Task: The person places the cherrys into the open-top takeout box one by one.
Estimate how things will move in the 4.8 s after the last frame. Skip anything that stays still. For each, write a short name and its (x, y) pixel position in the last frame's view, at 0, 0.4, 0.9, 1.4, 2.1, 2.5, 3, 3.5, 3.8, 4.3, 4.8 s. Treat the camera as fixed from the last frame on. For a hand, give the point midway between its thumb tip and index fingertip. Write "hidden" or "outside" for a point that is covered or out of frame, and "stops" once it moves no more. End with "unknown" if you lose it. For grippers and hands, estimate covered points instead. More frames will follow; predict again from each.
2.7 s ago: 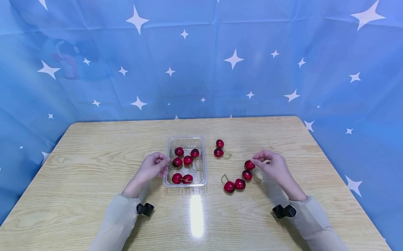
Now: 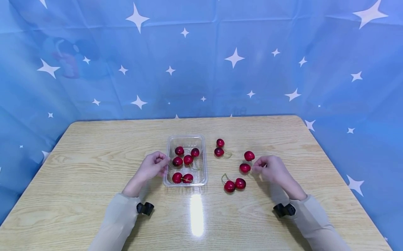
pair of red cherries: (247, 162) (246, 160) (245, 158) (240, 153) (225, 150) (214, 150) (200, 155) (196, 160) (195, 162) (195, 165) (196, 166)
right hand: (259, 169) (259, 166) (257, 164) (252, 158) (237, 156) (226, 155) (212, 159) (207, 163) (206, 165) (206, 166) (206, 162)

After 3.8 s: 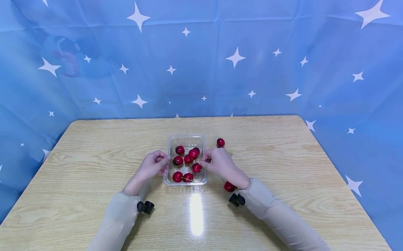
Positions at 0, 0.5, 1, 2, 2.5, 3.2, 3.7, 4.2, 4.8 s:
right hand: (207, 164) (206, 166) (206, 162) (221, 152) (230, 150) (235, 149) (237, 151) (236, 154) (236, 156)

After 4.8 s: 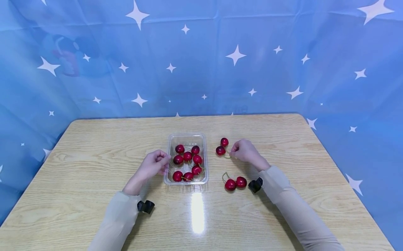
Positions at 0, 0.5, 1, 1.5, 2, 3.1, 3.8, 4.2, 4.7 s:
pair of red cherries: (222, 146) (222, 144) (221, 138) (218, 137) (210, 137) (193, 150) (190, 157) stops
right hand: (237, 155) (236, 153) (236, 148) (233, 147) (226, 147) (210, 158) (207, 162) (205, 160) (212, 158)

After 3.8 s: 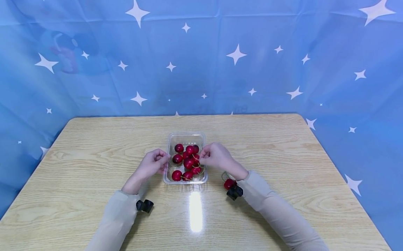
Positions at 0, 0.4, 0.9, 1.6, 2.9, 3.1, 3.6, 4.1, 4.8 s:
pair of red cherries: (233, 183) (233, 183) (233, 183) (233, 183) (233, 183) (236, 184) (236, 181) (230, 181) (225, 174)
right hand: (206, 161) (205, 160) (212, 158) (223, 163) (230, 174) (231, 174) (231, 169) (232, 167) (232, 162)

